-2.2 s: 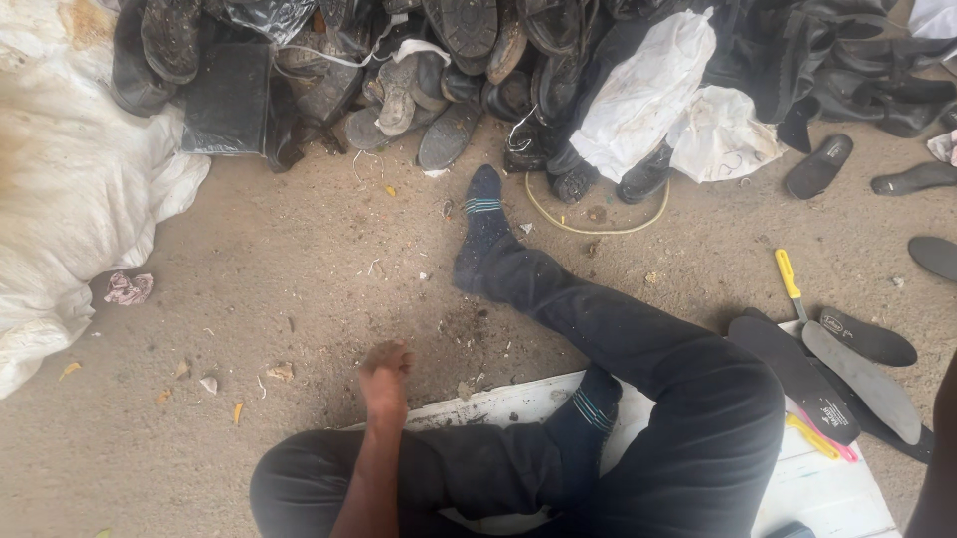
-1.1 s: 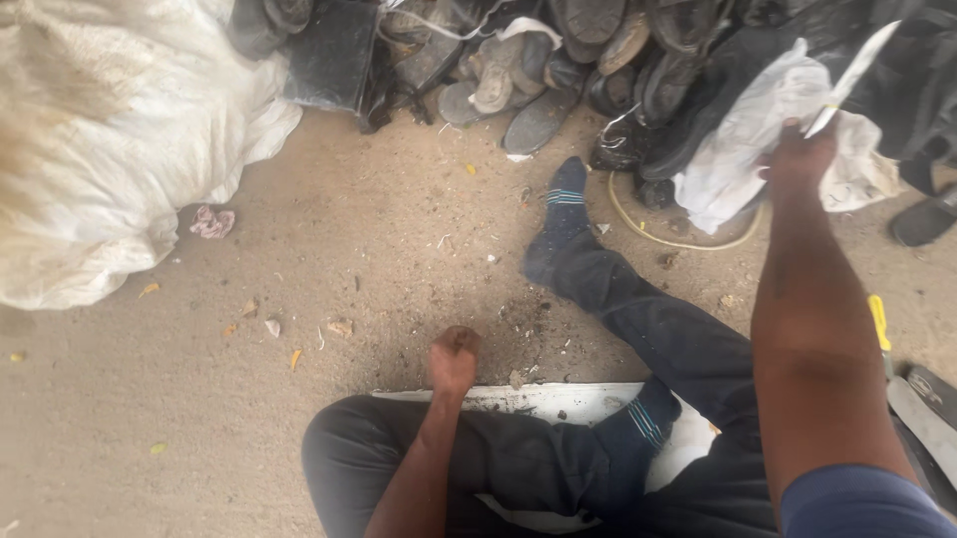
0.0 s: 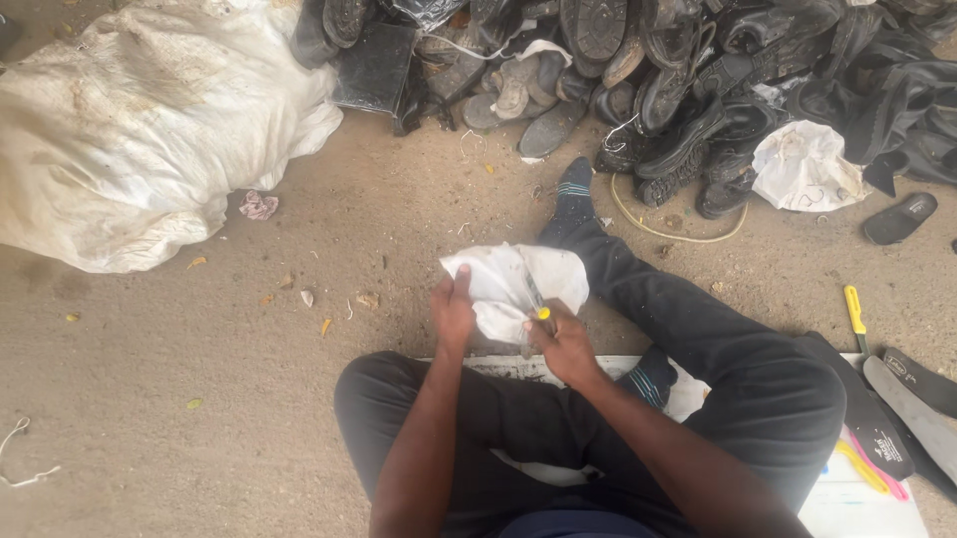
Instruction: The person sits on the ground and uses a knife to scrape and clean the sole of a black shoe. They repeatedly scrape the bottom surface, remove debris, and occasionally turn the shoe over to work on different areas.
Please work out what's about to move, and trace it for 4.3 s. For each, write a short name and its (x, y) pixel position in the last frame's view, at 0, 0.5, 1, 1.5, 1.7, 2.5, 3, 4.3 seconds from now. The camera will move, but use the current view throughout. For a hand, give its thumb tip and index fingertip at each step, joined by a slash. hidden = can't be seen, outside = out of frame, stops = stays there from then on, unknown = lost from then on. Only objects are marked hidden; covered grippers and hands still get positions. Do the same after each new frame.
yellow-handled knife: (535, 296) (634, 130) (719, 232) (790, 317) (815, 347) (671, 340) (725, 300) (543, 328)
white shoe bag: (511, 287) (527, 152) (846, 329) (916, 429) (690, 381) (669, 376) hidden hidden
black lace-up shoe: hidden (519, 286) (519, 286) (527, 313) (520, 315) (513, 320) (506, 319) (521, 283)
black lace-up shoe: hidden (500, 260) (475, 240) (502, 248) stops
left hand: (467, 265)/(475, 276) (506, 140)/(524, 138) (484, 281)/(470, 273) (498, 336)/(495, 325) (503, 347)/(497, 332) (549, 377)/(540, 359) (483, 346)/(478, 339) (504, 319)/(504, 313)
right hand: (528, 325)/(533, 319) (588, 177)/(582, 163) (892, 345)/(892, 339) outside/(955, 416) (775, 382)/(766, 372) (700, 366)/(692, 336) (724, 323)/(740, 304) (556, 349)/(556, 328)

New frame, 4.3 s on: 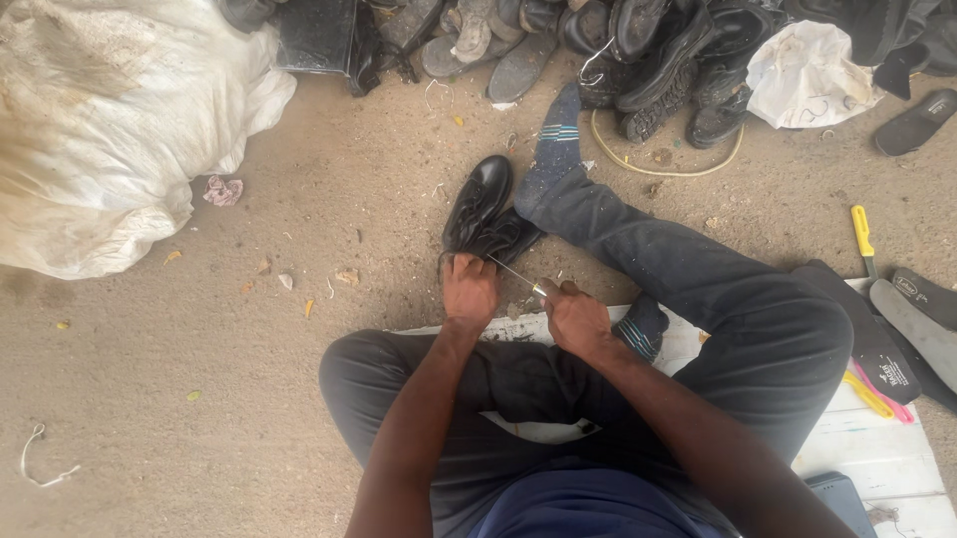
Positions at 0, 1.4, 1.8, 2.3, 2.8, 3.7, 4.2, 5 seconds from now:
yellow-handled knife: (531, 284) (515, 287) (508, 289) (502, 311) (533, 336) (526, 330) (568, 331) (547, 284)
black lace-up shoe: (505, 239) (502, 243) (503, 246) (508, 255) (530, 268) (536, 264) (485, 284) (467, 284)
left hand: (491, 279)/(491, 273) (488, 269)/(482, 260) (493, 277)/(488, 269) (493, 282)/(492, 275) (518, 287)/(517, 283) (513, 302)/(535, 292) (532, 304)/(537, 299) (524, 254)/(518, 251)
right hand: (546, 304)/(545, 282) (524, 302)/(530, 303) (510, 298)/(509, 312) (500, 318)/(497, 324) (529, 348)/(529, 346) (522, 346)/(515, 357) (574, 348)/(570, 353) (549, 293)/(548, 289)

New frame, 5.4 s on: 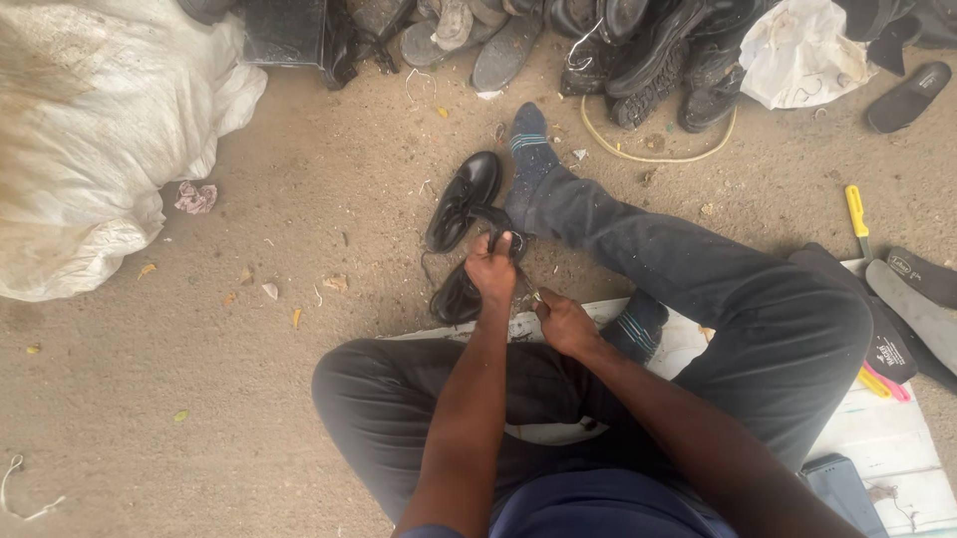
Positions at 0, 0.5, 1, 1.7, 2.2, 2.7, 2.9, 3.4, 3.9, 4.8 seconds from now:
yellow-handled knife: (531, 291) (529, 288) (532, 326) (495, 229) (493, 234) (582, 236) (628, 237) (528, 266) (533, 301) (520, 326)
black lace-up shoe: (465, 288) (478, 278) (482, 270) (463, 278) (473, 278) (488, 245) (501, 229) (498, 271) (510, 271) (518, 272)
left hand: (506, 232)/(502, 230) (495, 230)/(489, 225) (482, 226)/(480, 224) (491, 281)/(479, 273) (502, 290)/(499, 284) (507, 272)/(497, 259) (516, 252)/(508, 246) (505, 252)/(510, 252) (502, 250)/(505, 244) (480, 240)/(476, 235)
right hand: (536, 302)/(539, 299) (534, 302)/(536, 303) (541, 340)/(545, 336) (493, 256)/(513, 244) (499, 261)/(515, 259) unknown

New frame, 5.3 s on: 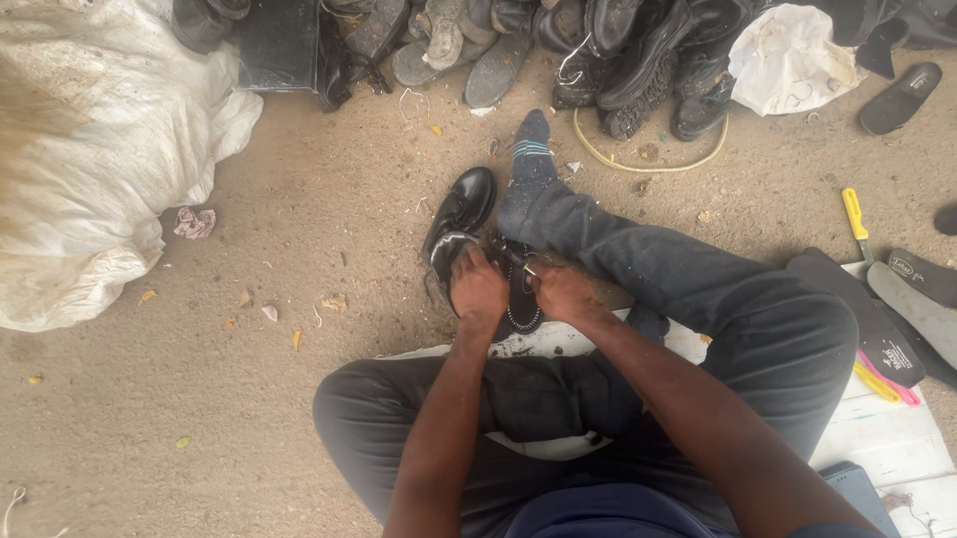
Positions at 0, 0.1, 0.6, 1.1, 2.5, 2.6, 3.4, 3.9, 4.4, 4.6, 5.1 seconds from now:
yellow-handled knife: (525, 267) (517, 262) (519, 301) (506, 301) (552, 290) (565, 286) (562, 274) (564, 274) (562, 269) (557, 276) (563, 285)
black lace-up shoe: (516, 291) (514, 291) (511, 293) (510, 296) (512, 283) (512, 283) (402, 266) hidden hidden hidden hidden
black lace-up shoe: (461, 212) (461, 212) (461, 212) (461, 212) (461, 212) (461, 212) (461, 212) (436, 200) (462, 218) (479, 258) (484, 247)
black leather shoe upper: hidden hidden hidden (456, 338) (615, 77) hidden hidden hidden hidden hidden hidden
left hand: (499, 264)/(473, 238) (496, 263)/(474, 253) (482, 267)/(471, 273) (480, 294)/(465, 296) (676, 196)/(667, 161) (856, 361)/(886, 297) (348, 294)/(356, 290) (443, 236)/(416, 213) (461, 256)/(449, 226) (464, 284)/(464, 259) (468, 272)/(461, 256)
right hand: (530, 279)/(533, 269) (524, 273)/(525, 261) (527, 316)/(526, 307) (526, 318)/(521, 309) (572, 329)/(562, 314) (583, 316)/(584, 296) (574, 303)/(574, 285) (576, 302)/(573, 286) (574, 298)/(570, 284) (572, 307)/(570, 290) (581, 312)/(583, 291)

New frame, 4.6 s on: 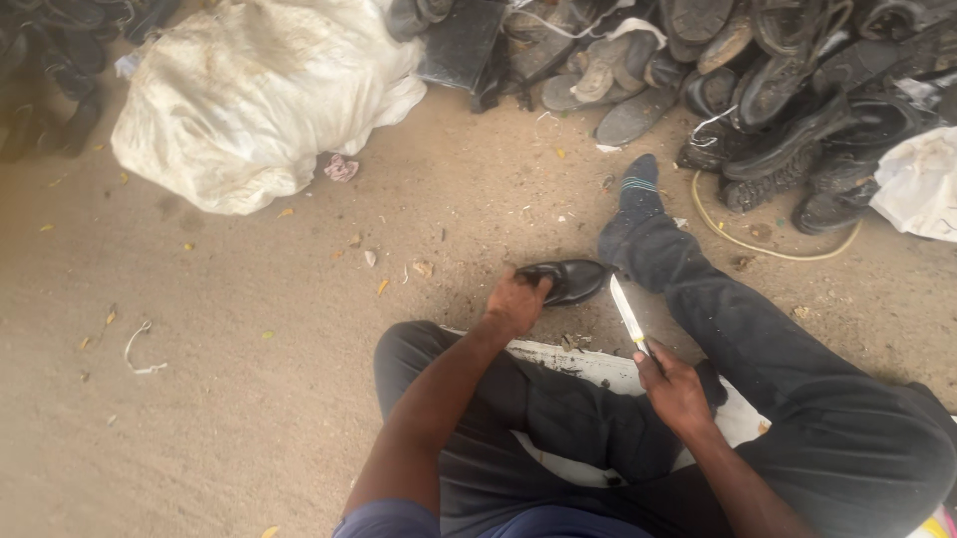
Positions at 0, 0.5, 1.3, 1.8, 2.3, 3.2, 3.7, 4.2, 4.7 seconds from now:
yellow-handled knife: (631, 321) (634, 333) (583, 321) (576, 329) (574, 331) (570, 359) (593, 374) (588, 383) (579, 373)
black lace-up shoe: (562, 281) (572, 272) (572, 284) (572, 286) (572, 286) (583, 300) (603, 308) stops
left hand: (539, 300)/(547, 279) (548, 290)/(546, 274) (550, 301)/(555, 299) (555, 305)/(555, 299) (551, 305)/(551, 294) (572, 322)/(569, 313) (603, 327)/(603, 323) (602, 324)/(603, 322) (580, 344)/(601, 333)
right hand: (637, 355)/(639, 339) (643, 364)/(652, 347) (594, 349)/(596, 317) (594, 374)/(597, 334) (585, 356)/(588, 332) (567, 375)/(565, 376) (582, 388)/(581, 377) (577, 397)/(568, 396) (572, 390)/(562, 385)

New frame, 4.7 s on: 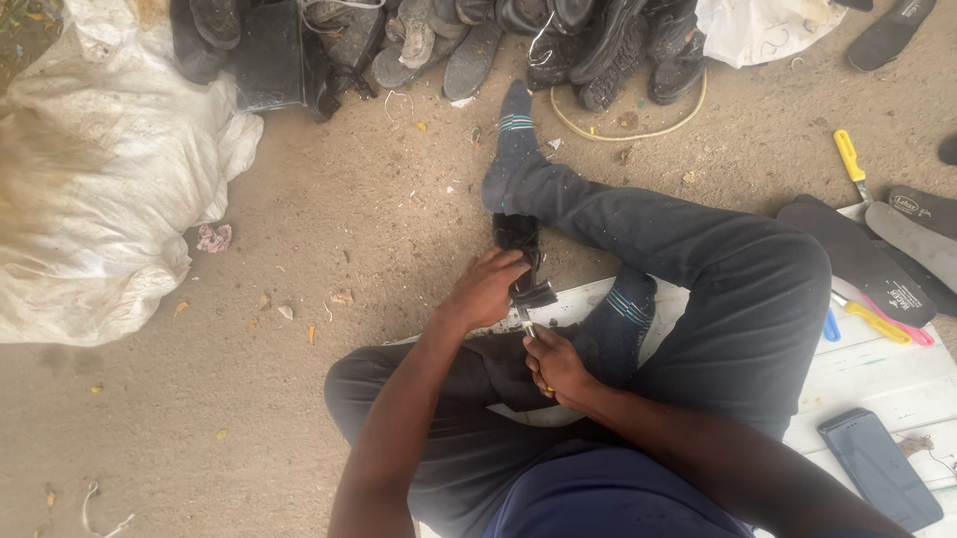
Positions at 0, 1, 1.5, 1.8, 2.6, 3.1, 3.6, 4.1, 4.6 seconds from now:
yellow-handled knife: (526, 321) (544, 270) (531, 264) (528, 258) (510, 271) (518, 263) (496, 288) (513, 312) (527, 289)
black lace-up shoe: (519, 254) (466, 246) (459, 255) (459, 261) (469, 247) (468, 247) (475, 244) (476, 245) (480, 235)
left hand: (514, 295)/(528, 277) (509, 233)/(510, 237) (484, 208)/(483, 219) (509, 239)/(495, 236) (478, 237)/(475, 227) (479, 237)/(476, 229) (457, 234)/(454, 227) (443, 236)/(442, 238) (498, 259)/(468, 247)
right hand: (526, 340)/(516, 339) (557, 286)/(552, 271) (539, 285)/(541, 272) (540, 279)/(543, 271) (521, 297)/(522, 275) (528, 289)/(527, 264) (505, 310)/(502, 289) (524, 330)/(526, 311) (538, 305)/(533, 280)

